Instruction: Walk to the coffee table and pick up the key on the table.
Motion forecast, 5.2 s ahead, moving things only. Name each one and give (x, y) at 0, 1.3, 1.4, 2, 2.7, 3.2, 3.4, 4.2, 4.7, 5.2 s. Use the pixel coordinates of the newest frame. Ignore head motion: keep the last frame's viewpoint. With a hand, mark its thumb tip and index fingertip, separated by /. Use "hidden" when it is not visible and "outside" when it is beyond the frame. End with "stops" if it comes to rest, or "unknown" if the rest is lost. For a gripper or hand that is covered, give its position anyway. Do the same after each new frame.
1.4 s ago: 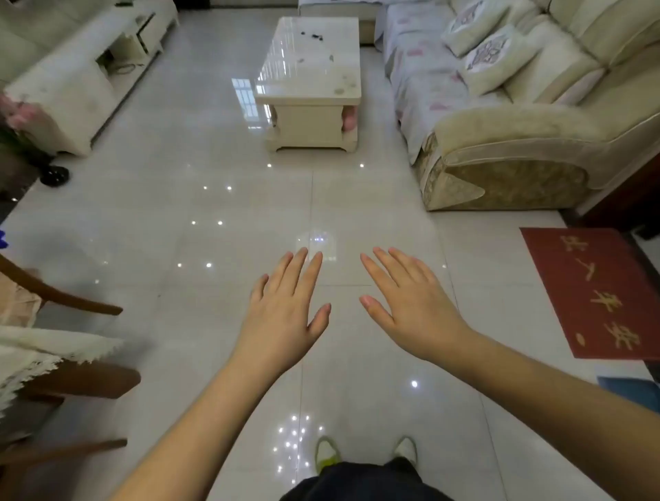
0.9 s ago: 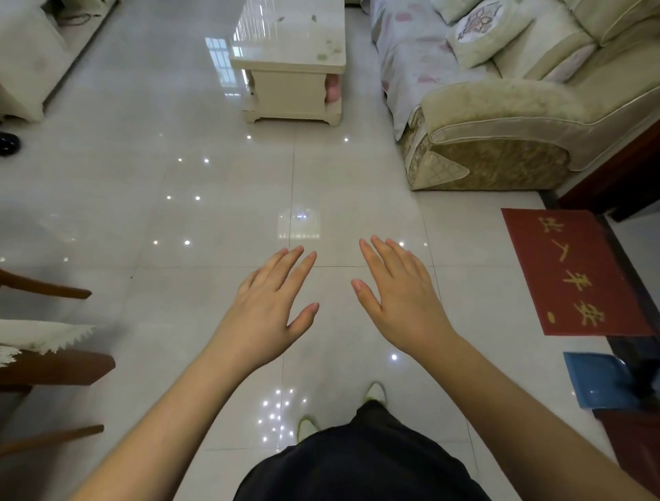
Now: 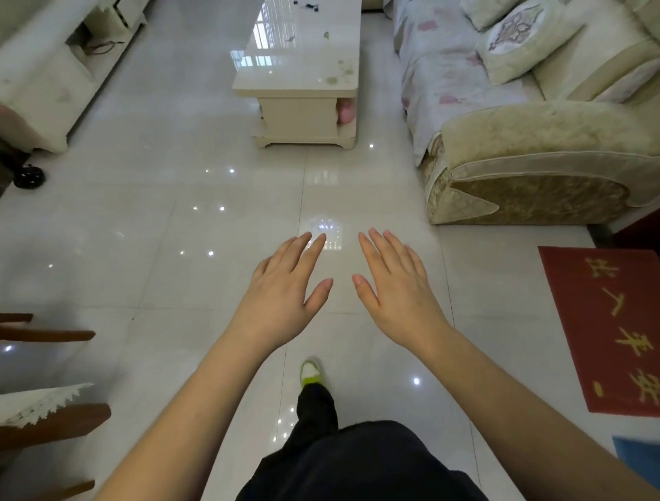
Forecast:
left hand: (328, 279)/(319, 234) (355, 29)/(353, 18) (348, 20)/(345, 11) outside outside outside outside outside outside outside
right hand: (357, 273)/(364, 233) (377, 44)/(382, 26) (376, 38)/(381, 22) outside outside outside outside outside outside outside

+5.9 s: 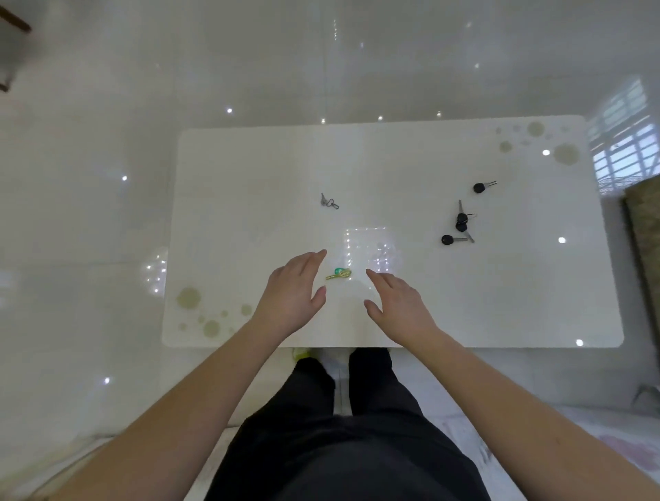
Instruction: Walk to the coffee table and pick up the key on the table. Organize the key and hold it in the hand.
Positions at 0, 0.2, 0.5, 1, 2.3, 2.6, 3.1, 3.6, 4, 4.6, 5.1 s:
brass key with green tag: (340, 274) (340, 274) (340, 274) (338, 275) (365, 258) (376, 258) (412, 274) (471, 298) (562, 303) (590, 278) (597, 259)
small silver key with clip: (329, 202) (329, 202) (329, 202) (329, 202) (329, 210) (340, 227) hidden hidden hidden hidden hidden
left hand: (322, 285)/(320, 248) (320, 291)/(319, 259) (311, 288)/(309, 260) (305, 283)/(305, 259) (321, 210)/(319, 207) (335, 225)/(335, 229) (359, 238)/(343, 251) (377, 271)/(385, 286) (461, 277)/(485, 280) (492, 285)/(494, 298) (472, 250)/(489, 253)
right hand: (367, 297)/(371, 267) (360, 296)/(362, 271) (352, 285)/(351, 271) (342, 277)/(347, 268) (362, 258)/(361, 258) (372, 257)/(370, 255) (407, 263)/(409, 288) (457, 275)/(439, 291) (539, 287)/(526, 296) (567, 266)/(554, 274) (577, 247)/(562, 254)

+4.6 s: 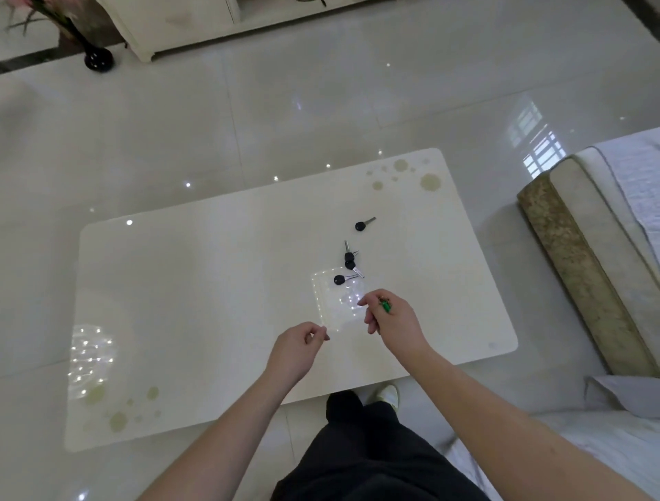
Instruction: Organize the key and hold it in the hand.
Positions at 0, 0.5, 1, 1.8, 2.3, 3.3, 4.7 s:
brass key with green tag: (386, 306) (397, 286) (400, 273) (383, 256) (374, 231) hidden (380, 259)
single black-headed key: (342, 279) (342, 279) (342, 279) (343, 284) (338, 270) (327, 262) (331, 262)
single black-headed key: (363, 225) (363, 225) (363, 225) (363, 225) (360, 226) (386, 275) (377, 260)
left hand: (323, 327)/(327, 339) (313, 295)/(327, 295) (349, 285)/(338, 273) (346, 287)/(341, 292) (344, 270)/(336, 270) (328, 252)/(328, 260) (344, 255)/(345, 257)
right hand: (369, 298)/(359, 308) (383, 277)/(371, 287) (387, 267)/(377, 273) (374, 250)/(366, 253) (366, 228)/(362, 220) (378, 263)/(368, 260) (361, 255)/(351, 253)

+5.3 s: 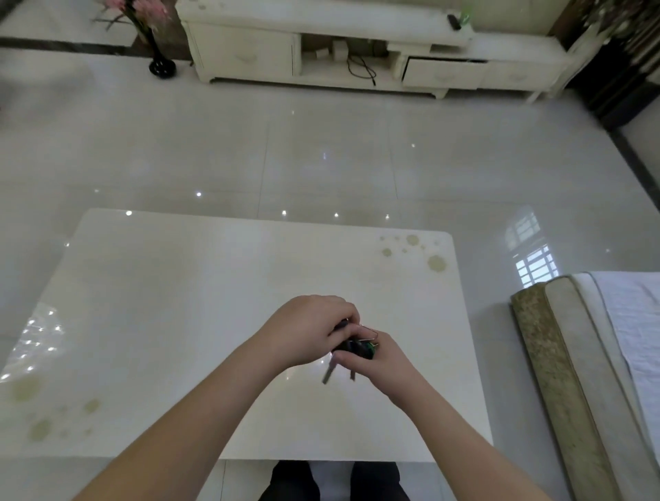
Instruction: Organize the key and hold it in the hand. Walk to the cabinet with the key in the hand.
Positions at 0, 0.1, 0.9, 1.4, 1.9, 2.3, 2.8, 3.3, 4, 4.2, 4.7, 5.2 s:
brass key with green tag: (369, 348) (370, 351) (421, 388) (482, 374) (334, 408) outside outside outside outside outside outside outside
single black-headed key: (341, 324) (335, 319) (276, 333) (324, 354) outside outside hidden hidden hidden hidden hidden hidden
pair of black keys on wire ring: (349, 349) (358, 354) (415, 364) (471, 346) (314, 387) outside outside outside outside outside outside outside
left hand: (355, 320)/(354, 327) (349, 315)/(347, 323) (300, 325)/(309, 325) (343, 338)/(358, 339) (142, 458)/(185, 461) outside unknown
right hand: (334, 355)/(334, 353) (339, 352)/(337, 361) (398, 331)/(390, 319) (453, 332)/(448, 327) (287, 378)/(282, 377) outside outside outside outside unknown

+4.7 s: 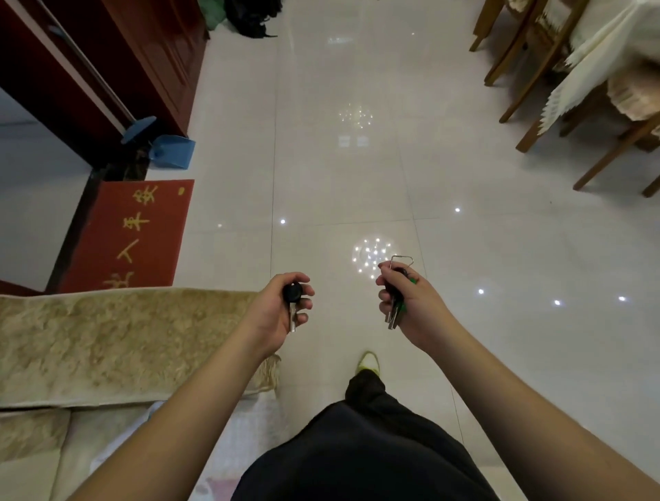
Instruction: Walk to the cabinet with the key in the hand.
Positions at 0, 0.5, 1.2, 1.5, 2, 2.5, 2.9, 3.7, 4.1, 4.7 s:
brass key with green tag: (403, 307) (406, 161) (337, 51) (336, 17) outside outside outside outside outside outside
single black-headed key: (292, 297) (303, 175) (270, 60) (276, 33) outside outside outside outside outside outside
pair of black keys on wire ring: (395, 290) (398, 149) (331, 43) (331, 12) outside outside outside outside outside outside
left hand: (303, 282)/(308, 283) (311, 161)/(313, 162) (276, 48)/(278, 48) (278, 24)/(282, 24) outside outside outside outside outside outside
right hand: (380, 270)/(378, 270) (382, 135)/(381, 138) (321, 32)/(320, 38) outside/(320, 6) outside outside outside outside outside outside

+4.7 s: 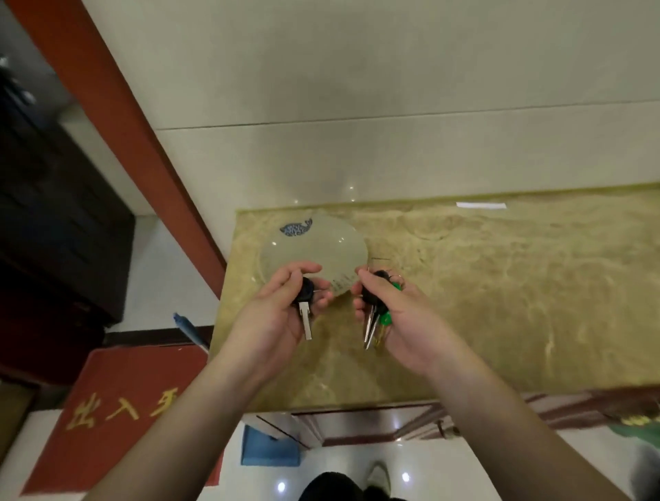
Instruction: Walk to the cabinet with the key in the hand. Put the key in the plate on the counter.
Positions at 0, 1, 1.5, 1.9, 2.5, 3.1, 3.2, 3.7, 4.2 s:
brass key with green tag: (386, 319) (346, 267) (341, 259) (384, 240) (311, 247) (343, 241) (353, 244) (342, 238) (323, 243)
small silver key with clip: (322, 290) hidden hidden hidden hidden hidden hidden (330, 255) hidden
single black-headed key: (304, 296) (284, 240) (307, 252) stops
pair of black keys on wire ring: (373, 297) (333, 250) (325, 243) (372, 221) (297, 239) (297, 247) (302, 247) (291, 256) (282, 256)
left hand: (300, 269)/(320, 269) (275, 231)/(288, 224) (269, 223)/(290, 213) (335, 226)/(346, 216) (283, 219)/(292, 210) (305, 254)/(299, 226) (307, 259)/(303, 224) (301, 245)/(296, 233) (292, 259)/(287, 237)
right hand: (357, 275)/(353, 273) (322, 243)/(318, 234) (318, 237)/(316, 231) (365, 216)/(363, 209) (296, 224)/(279, 225) (324, 218)/(317, 214) (332, 224)/(327, 215) (336, 240)/(329, 214) (303, 246)/(299, 222)

